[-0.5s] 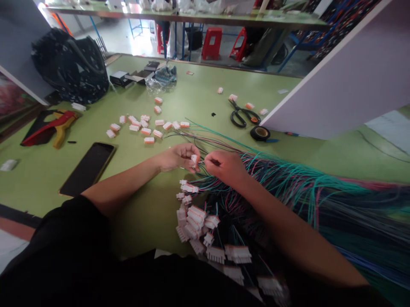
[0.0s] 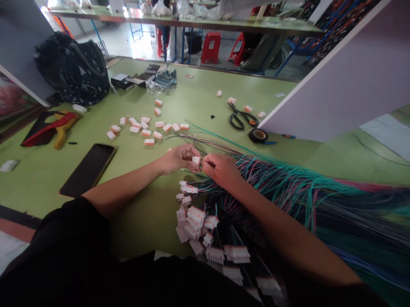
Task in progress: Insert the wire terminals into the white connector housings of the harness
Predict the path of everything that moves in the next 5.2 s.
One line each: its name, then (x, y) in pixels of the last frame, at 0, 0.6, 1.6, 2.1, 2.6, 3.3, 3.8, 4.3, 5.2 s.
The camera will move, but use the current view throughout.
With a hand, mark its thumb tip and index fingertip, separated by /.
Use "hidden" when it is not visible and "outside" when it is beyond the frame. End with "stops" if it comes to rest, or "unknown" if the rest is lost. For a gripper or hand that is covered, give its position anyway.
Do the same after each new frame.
white connector housing with orange stripe: (196, 160) (197, 161) (194, 175) (194, 174) (197, 161) stops
thin wire with terminal: hidden hidden hidden (203, 137) (202, 154) (204, 163) stops
left hand: (199, 168)/(196, 159) (200, 167)/(196, 159) (193, 186)/(195, 175) (195, 184)/(197, 175) (198, 169)/(199, 159) (197, 169)/(198, 161) (197, 169)/(198, 161) stops
right hand: (205, 163)/(206, 169) (207, 164)/(207, 168) (205, 152)/(204, 153) (213, 139)/(209, 140) (208, 156)/(205, 156) (212, 163)/(210, 168) (210, 164)/(209, 169) (210, 164)/(209, 169) (204, 166)/(205, 171)

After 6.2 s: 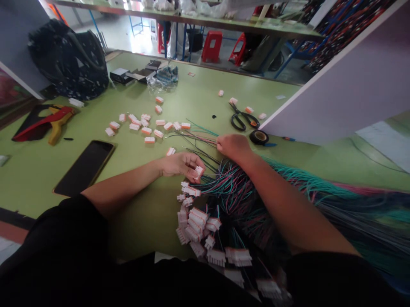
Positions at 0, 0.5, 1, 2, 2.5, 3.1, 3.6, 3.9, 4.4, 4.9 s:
thin green wire with terminal: hidden (204, 140) (207, 115) (206, 168) (205, 171) (205, 169) hidden hidden hidden hidden
thin pink wire with terminal: hidden hidden hidden hidden hidden hidden hidden (216, 140) (212, 127) (207, 161)
right hand: (220, 144)/(219, 145) (211, 144)/(210, 145) (211, 127)/(209, 121) (212, 167)/(211, 172) (208, 168)/(208, 174) (207, 169)/(207, 174) (229, 143)/(225, 146) (224, 140)/(222, 141) (219, 129)/(217, 123) (213, 163)/(210, 165)

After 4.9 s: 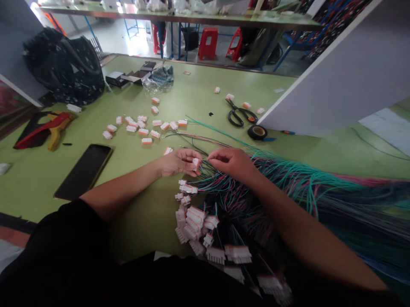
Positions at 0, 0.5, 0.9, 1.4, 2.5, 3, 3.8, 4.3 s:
left hand: (198, 169)/(199, 161) (199, 169)/(200, 161) (199, 166)/(201, 161) (200, 169)/(201, 164) (198, 175)/(204, 168) (200, 176)/(203, 167) (198, 169)/(199, 160) (198, 169)/(199, 161)
right hand: (210, 161)/(208, 163) (211, 162)/(210, 166) (208, 163)/(208, 168) (204, 165)/(203, 168) (229, 128)/(225, 132) unknown

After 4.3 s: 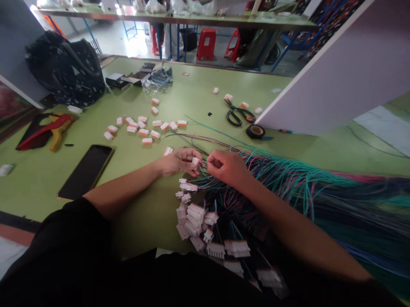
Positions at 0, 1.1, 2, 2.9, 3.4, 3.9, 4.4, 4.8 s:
white connector housing with orange stripe: (195, 161) (197, 162) hidden (208, 193) stops
white connector housing with orange stripe: (168, 151) (168, 151) (168, 151) (169, 150) (175, 169) (177, 182) (175, 166) (174, 168)
wire harness bundle with white connectors: (214, 231) (214, 231) (226, 250) (211, 231) stops
left hand: (198, 168)/(199, 160) (201, 168)/(202, 162) (230, 236)/(230, 202) (169, 154)/(169, 151) (173, 171)/(178, 175) (177, 186)/(181, 188) (180, 172)/(183, 169) (182, 163)/(181, 168)
right hand: (209, 163)/(209, 166) (207, 163)/(206, 166) (198, 170)/(197, 173) (197, 163)/(196, 163) (200, 167)/(195, 165) (197, 165)/(200, 165) (195, 172)/(196, 171) (197, 168)/(199, 167)

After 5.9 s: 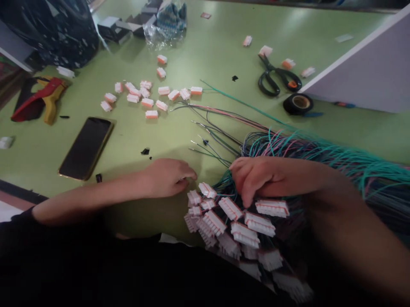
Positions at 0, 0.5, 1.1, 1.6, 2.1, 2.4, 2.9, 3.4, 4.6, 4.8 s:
white connector housing with orange stripe: (272, 208) (273, 208) (270, 203) (224, 203) stops
white connector housing with orange stripe: hidden (190, 177) (192, 176) (193, 179) (193, 180) (192, 178) (184, 152) (185, 147) stops
wire harness bundle with white connectors: (237, 234) (238, 235) (237, 233) (230, 228) stops
green and dark wires with terminals: (211, 151) (211, 151) (211, 151) (211, 151) (211, 151) (208, 151) (206, 154) (208, 154) (216, 160) (217, 160)
left hand: (185, 180)/(193, 182) (209, 187)/(203, 187) (208, 186)/(203, 190) (207, 187)/(203, 194) (207, 187)/(202, 193) (205, 184)/(202, 191) (189, 153)/(189, 152) (196, 152)/(191, 157) (199, 160)/(201, 155) (199, 159)/(201, 152)
right hand: (242, 197)/(249, 217) (244, 199)/(250, 215) (242, 190)/(238, 198) (236, 149)/(232, 155) (232, 145)/(231, 148) (217, 156)/(218, 159) (221, 158)/(219, 160) (223, 160)/(218, 159) (226, 162)/(229, 166) (225, 163)/(228, 166)

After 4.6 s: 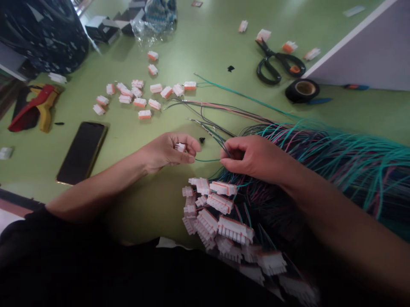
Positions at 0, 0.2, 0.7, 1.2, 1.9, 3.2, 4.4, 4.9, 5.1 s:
white connector housing with orange stripe: (180, 148) (180, 146) (173, 134) (180, 146) (177, 150) (171, 136) (224, 124) (205, 152) (200, 158)
wire harness bundle with white connectors: (229, 231) (229, 231) (229, 231) (229, 231) (229, 231) (229, 231) (232, 243) stops
green and dark wires with terminals: (211, 158) (212, 158) (208, 145) (205, 147) (201, 147) (228, 130) (238, 134) (220, 151) (213, 156)
left hand: (195, 159)/(197, 153) (194, 157)/(196, 150) (191, 139)/(188, 141) (197, 144)/(197, 145) (193, 139)/(189, 142) (179, 131)/(180, 133) (225, 199)/(209, 181) (204, 165)/(188, 170) (199, 176)/(189, 180)
right hand: (223, 159)/(227, 163) (223, 160)/(226, 164) (213, 154)/(211, 153) (211, 154)/(208, 152) (204, 162)/(201, 163) (228, 138)/(229, 139) (230, 121)/(236, 133) (218, 141)/(220, 149) (216, 145)/(217, 150)

